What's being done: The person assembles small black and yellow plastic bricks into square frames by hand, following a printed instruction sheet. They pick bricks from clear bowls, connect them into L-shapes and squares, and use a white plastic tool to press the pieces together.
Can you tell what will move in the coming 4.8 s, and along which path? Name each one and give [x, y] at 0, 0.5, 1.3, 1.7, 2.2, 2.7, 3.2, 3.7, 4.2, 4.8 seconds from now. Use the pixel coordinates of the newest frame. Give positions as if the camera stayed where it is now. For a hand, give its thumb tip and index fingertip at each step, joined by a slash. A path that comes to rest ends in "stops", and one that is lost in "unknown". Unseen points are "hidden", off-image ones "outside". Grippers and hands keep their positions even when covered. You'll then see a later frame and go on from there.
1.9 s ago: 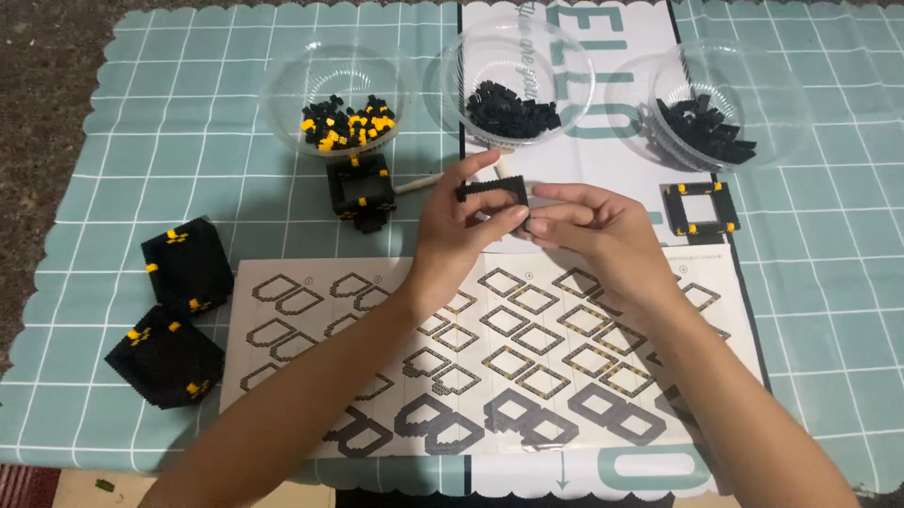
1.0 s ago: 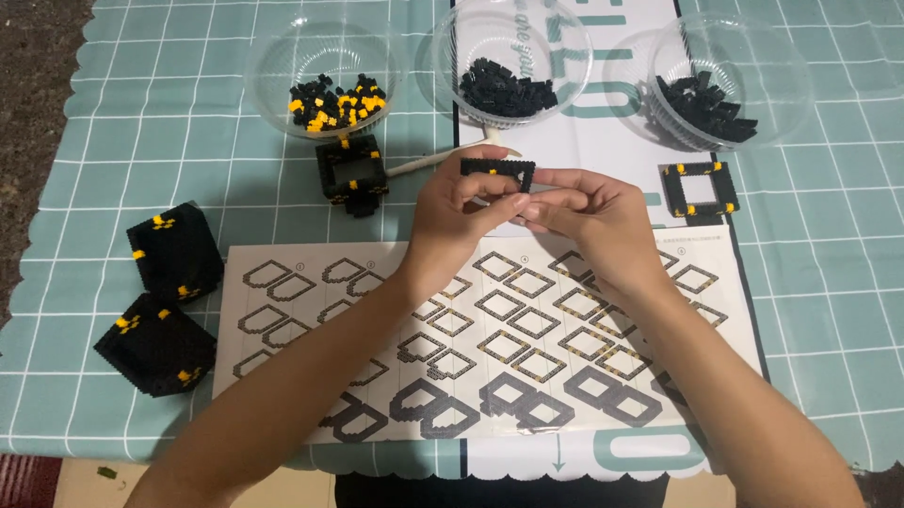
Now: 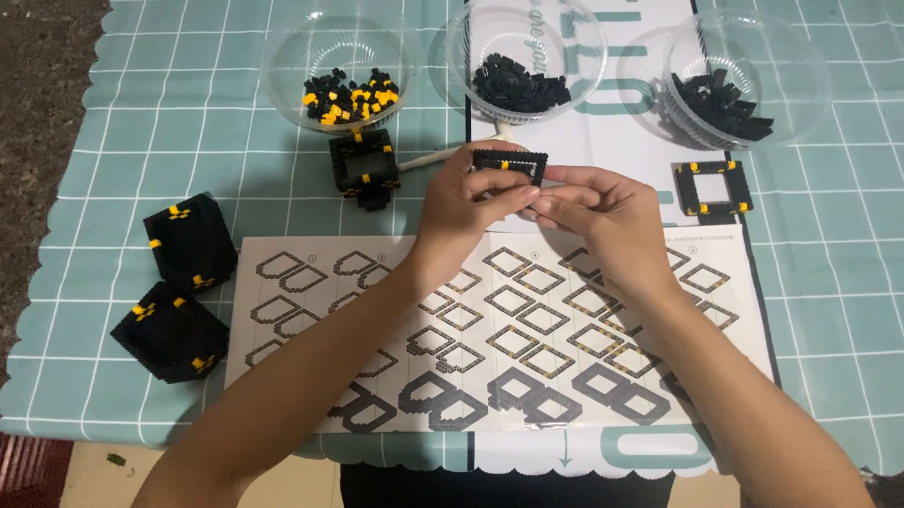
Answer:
partly built black brick frame: [520, 159] [551, 140] [529, 192] [533, 136] [530, 135] [535, 132] [533, 137] [570, 143] [575, 122] [566, 129]
small black brick: hidden hidden hidden hidden hidden hidden hidden hidden [478, 108] [534, 168]
left hand: [541, 188]/[523, 152] [538, 189]/[525, 146] [724, 78]/[746, 70] [737, 70]/[754, 75] [718, 75]/[752, 78] [733, 38]/[751, 48] [726, 81]/[748, 86] outside [478, 133]/[478, 106] [529, 169]/[527, 151]
right hand: [538, 203]/[546, 176] [557, 190]/[561, 163] [561, 185]/[554, 169] [575, 197]/[579, 209] [562, 190]/[568, 208] [565, 185]/[568, 197] [570, 195]/[566, 195] [576, 182]/[571, 172] [581, 175]/[567, 154] [559, 183]/[551, 166]

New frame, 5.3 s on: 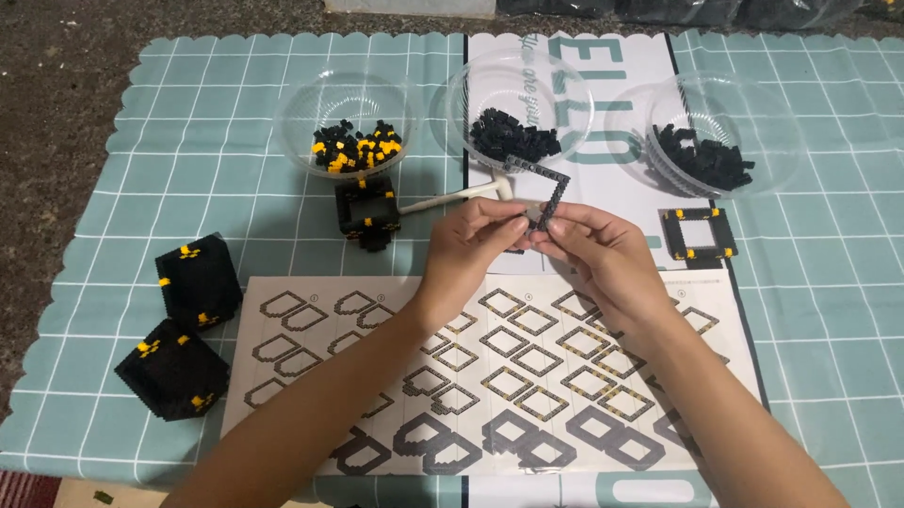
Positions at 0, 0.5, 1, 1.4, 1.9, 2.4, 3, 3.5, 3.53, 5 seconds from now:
right hand: [550, 227]/[539, 211] [548, 228]/[540, 212] [550, 229]/[542, 213] [551, 229]/[544, 211] [549, 231]/[543, 213] [549, 232]/[544, 216] [554, 235]/[547, 218] [555, 238]/[548, 222] stops

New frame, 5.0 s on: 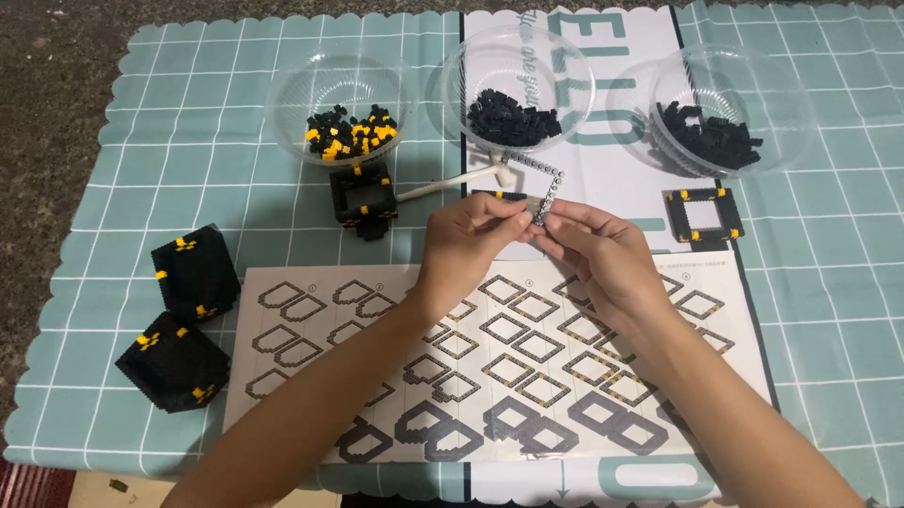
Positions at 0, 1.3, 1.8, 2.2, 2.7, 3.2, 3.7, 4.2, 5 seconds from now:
left hand: [527, 215]/[527, 202] [540, 222]/[522, 183] [544, 229]/[527, 188] [532, 220]/[525, 191] [537, 227]/[523, 189] [535, 227]/[515, 181] [532, 227]/[512, 184] [525, 223]/[505, 181] [527, 227]/[512, 186]
right hand: [551, 225]/[546, 211] [552, 217]/[548, 207] [551, 219]/[545, 212] [552, 221]/[543, 209] [543, 221]/[538, 214] [546, 226]/[542, 215] [545, 228]/[540, 220] [600, 182]/[601, 172] [744, 99]/[749, 94]

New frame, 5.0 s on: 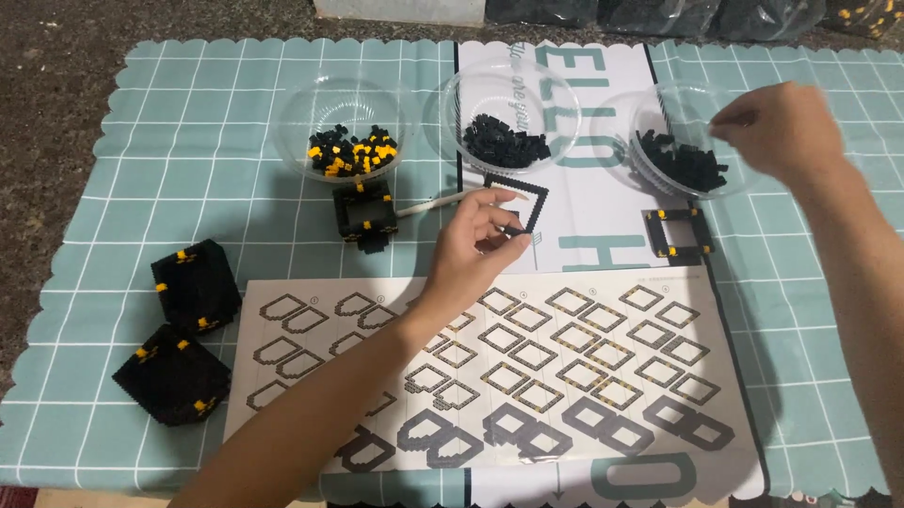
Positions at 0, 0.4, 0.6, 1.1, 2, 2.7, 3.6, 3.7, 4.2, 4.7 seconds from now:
partly built black brick frame: [534, 192] [533, 191] [531, 187] [510, 180] [546, 194] [553, 190] [585, 179] [582, 179] [570, 183] [564, 189]
small black brick: hidden hidden hidden [669, 132] [532, 232] [536, 224] [515, 212] [518, 213] [515, 209] [522, 215]
left hand: [527, 240]/[512, 202] [528, 239]/[512, 200] [527, 236]/[512, 198] [512, 222]/[502, 192] [534, 247]/[546, 214] [529, 229]/[530, 216] [517, 218]/[515, 203] [519, 222]/[516, 206] [512, 214]/[511, 201] [519, 222]/[519, 211]
right hand: [713, 129]/[717, 124] [720, 154]/[709, 163] [723, 159]/[715, 162] [676, 139]/[673, 127] [537, 235]/[535, 230] [540, 232]/[538, 222] [560, 224]/[562, 199] [560, 225]/[559, 201] [556, 228]/[551, 208] [551, 236]/[546, 213]

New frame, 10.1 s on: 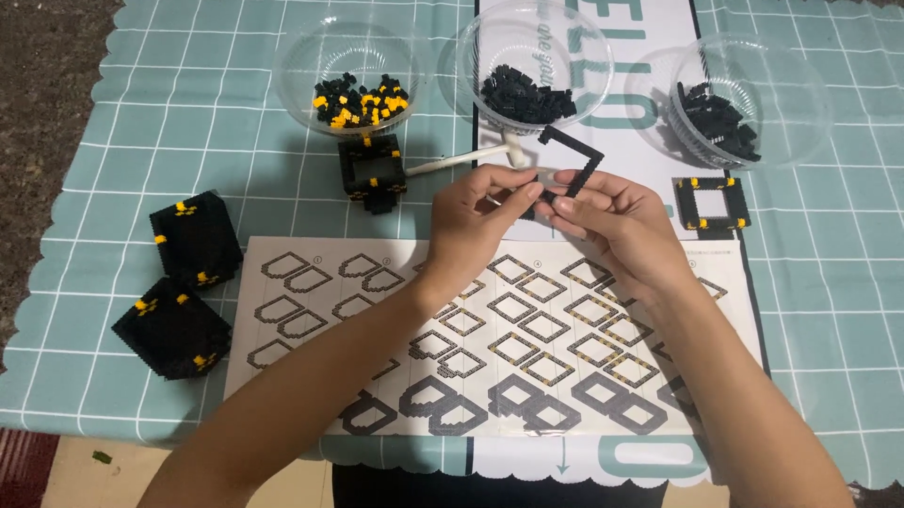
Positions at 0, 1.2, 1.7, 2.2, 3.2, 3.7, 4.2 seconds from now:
left hand: [535, 185]/[531, 173] [535, 181]/[533, 170] [535, 183]/[533, 174] [536, 185]/[532, 175] [538, 189]/[531, 182] [553, 200]/[543, 182] [552, 195]/[547, 182]
right hand: [557, 206]/[551, 183] [559, 201]/[555, 176] [560, 203]/[558, 174] [559, 203]/[558, 176] [557, 205]/[557, 174] [562, 203]/[560, 168] [566, 204]/[560, 164]

